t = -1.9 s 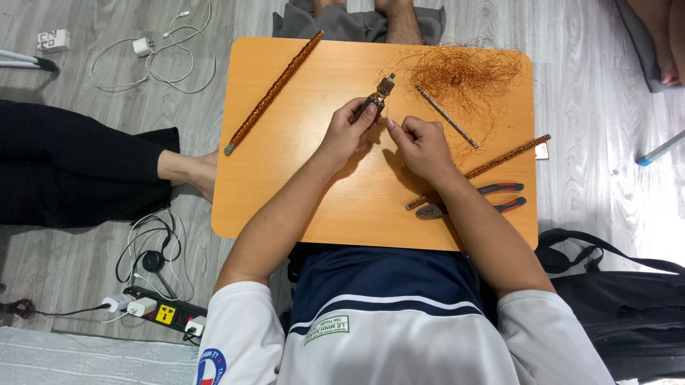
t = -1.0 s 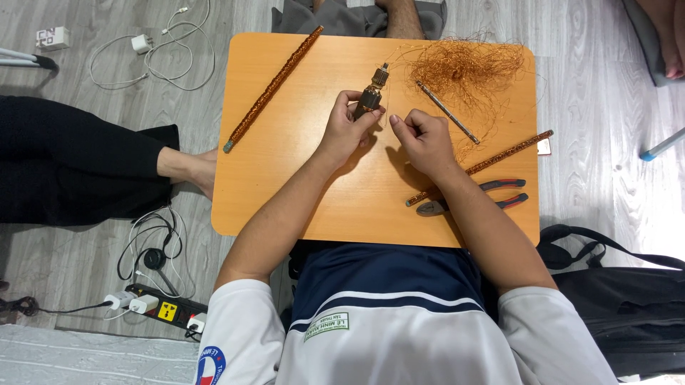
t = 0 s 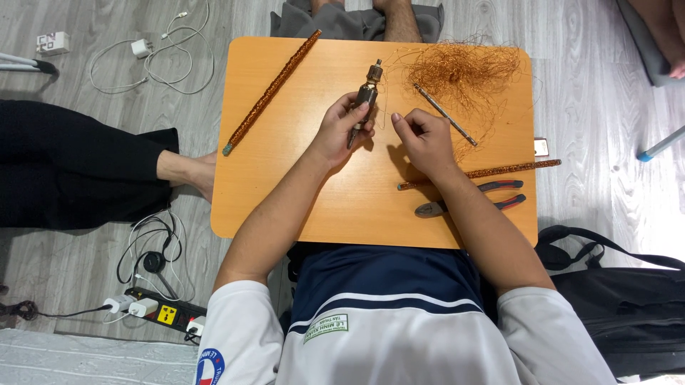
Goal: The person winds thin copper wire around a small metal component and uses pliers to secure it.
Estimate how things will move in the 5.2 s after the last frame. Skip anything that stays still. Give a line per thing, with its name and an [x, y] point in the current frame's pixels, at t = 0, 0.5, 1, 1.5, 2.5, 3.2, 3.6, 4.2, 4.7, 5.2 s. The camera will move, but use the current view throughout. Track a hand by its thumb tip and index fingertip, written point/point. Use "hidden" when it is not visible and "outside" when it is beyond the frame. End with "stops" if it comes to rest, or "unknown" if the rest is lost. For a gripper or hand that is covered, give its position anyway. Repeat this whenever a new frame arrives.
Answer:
small metal motor armature: [366, 98] [368, 105] [365, 103] [366, 108] [366, 107] [362, 105] [368, 110] [369, 110] [374, 111] [376, 109]
left hand: [367, 105]/[367, 96] [353, 91]/[357, 101] [356, 92]/[366, 104] [351, 90]/[368, 101] [358, 95]/[365, 101] [363, 96]/[362, 101] [358, 94]/[371, 103] [375, 108]/[378, 104] [372, 105]/[375, 107] [376, 118]/[376, 108]
right hand: [396, 115]/[404, 137] [391, 117]/[399, 137] [389, 118]/[396, 138] [389, 119]/[397, 139] [388, 119]/[395, 139] [387, 122]/[394, 139] [386, 125]/[394, 141] [382, 128]/[390, 146] stops

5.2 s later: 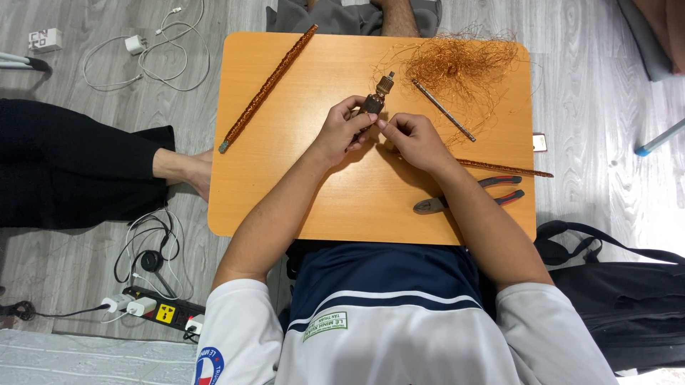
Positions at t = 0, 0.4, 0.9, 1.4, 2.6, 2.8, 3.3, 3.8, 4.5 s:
left hand: [373, 116]/[373, 105] [375, 117]/[376, 110] [370, 103]/[374, 106] [364, 103]/[379, 101] [372, 104]/[376, 105] [381, 114]/[377, 107] [381, 120]/[383, 116] [365, 103]/[381, 118] [383, 122]/[382, 123]
right hand: [379, 125]/[386, 142] [381, 125]/[396, 147] [379, 124]/[392, 148] [378, 125]/[387, 142] [380, 129]/[379, 136] [380, 129]/[381, 137] [379, 128]/[390, 143] [381, 128]/[389, 146] [378, 139]/[383, 149]

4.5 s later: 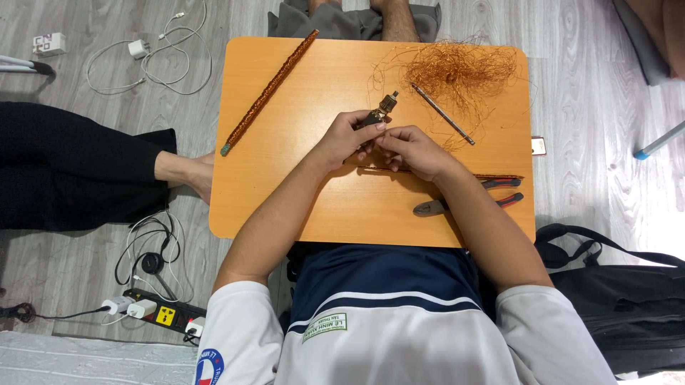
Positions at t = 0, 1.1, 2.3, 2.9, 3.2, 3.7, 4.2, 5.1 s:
small metal motor armature: [372, 121] [374, 124] [374, 131] [373, 130] [374, 132] [374, 129] [367, 123] [349, 109]
stick wound with copper wire: [441, 173] [441, 173] [441, 173] [441, 173] [441, 173] [443, 170] [433, 168] [438, 153]
left hand: [383, 124]/[382, 125] [384, 131]/[384, 124] [381, 121]/[389, 123] [388, 138]/[389, 124] [389, 147]/[391, 127] [385, 143]/[389, 124] [381, 133]/[384, 116] [363, 115]/[365, 98]
right hand: [378, 140]/[383, 151] [376, 147]/[382, 158] [375, 156]/[377, 161] [377, 154]/[383, 170] [373, 155]/[387, 174] [377, 180]/[378, 177] [375, 169]/[389, 172] [377, 152]/[380, 140]

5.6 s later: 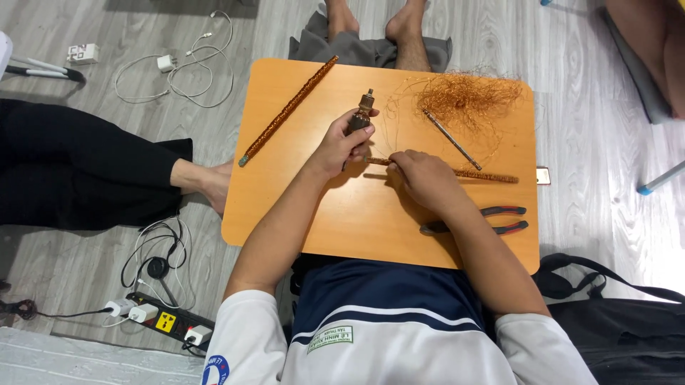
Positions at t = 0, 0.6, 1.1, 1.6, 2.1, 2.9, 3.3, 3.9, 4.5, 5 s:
small metal motor armature: [358, 124] [348, 119] [357, 124] [344, 116] [330, 109] [312, 100] [282, 92] [282, 93] [275, 92] [270, 94]
stick wound with copper wire: [442, 170] [442, 180] [447, 190] [446, 194] [453, 194] [458, 196] [457, 201] [453, 188] stops
left hand: [371, 128]/[376, 113] [362, 120]/[366, 106] [370, 130]/[373, 115] [359, 119]/[361, 104] [343, 105]/[343, 91] [326, 94]/[322, 83] [295, 85]/[290, 73] [292, 86]/[288, 75] [279, 83]/[279, 72] [270, 83]/[272, 74]
right hand: [392, 170]/[393, 163] [388, 166]/[385, 144] [403, 184]/[408, 182] [392, 185]/[402, 181] [401, 177]/[404, 164] [409, 175]/[413, 173] [407, 175]/[411, 173] [408, 178]/[419, 172] [402, 182]/[417, 184] [404, 177]/[416, 174]

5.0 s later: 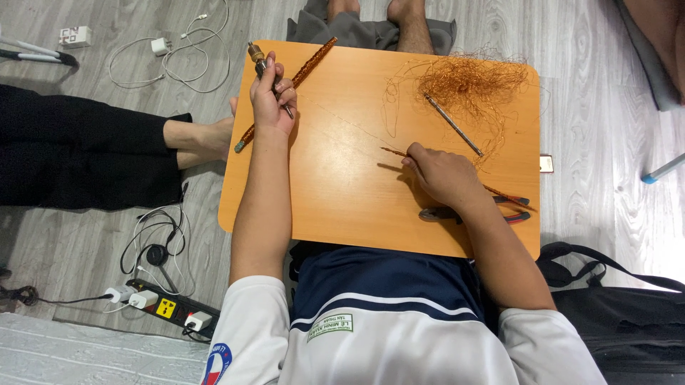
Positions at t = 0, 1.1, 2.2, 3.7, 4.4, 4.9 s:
small metal motor armature: [267, 74] [253, 77] [194, 78] [362, 109] [359, 107] [369, 113]
stick wound with copper wire: [455, 175] [468, 176] [479, 182] stops
left hand: [267, 62]/[269, 53] [251, 62]/[253, 52] [200, 61]/[184, 54] [375, 122]/[379, 101] [353, 91]/[374, 92] [376, 118]/[384, 97]
right hand: [405, 161]/[417, 159] [414, 158]/[424, 155] [425, 161]/[426, 163] [379, 156]/[385, 108] [394, 137]/[386, 135] [421, 124]/[413, 127]

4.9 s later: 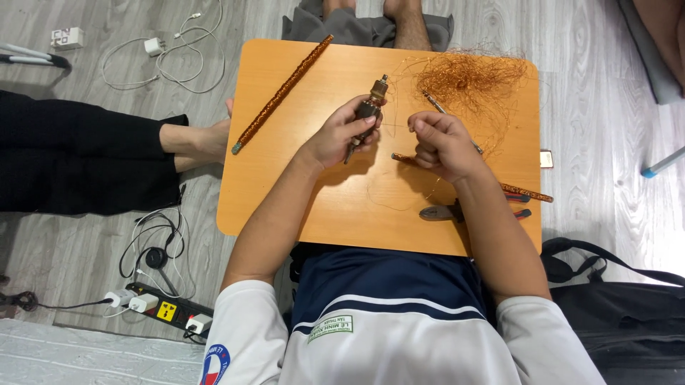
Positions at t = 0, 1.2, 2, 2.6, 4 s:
left hand: [373, 118]/[380, 98] [363, 97]/[372, 91] [372, 106]/[373, 104] [369, 103]/[381, 102] [364, 95]/[380, 98]
right hand: [418, 123]/[410, 126] [405, 127]/[400, 123] [407, 134]/[402, 131] [406, 132]/[403, 134] [409, 126]/[402, 128]

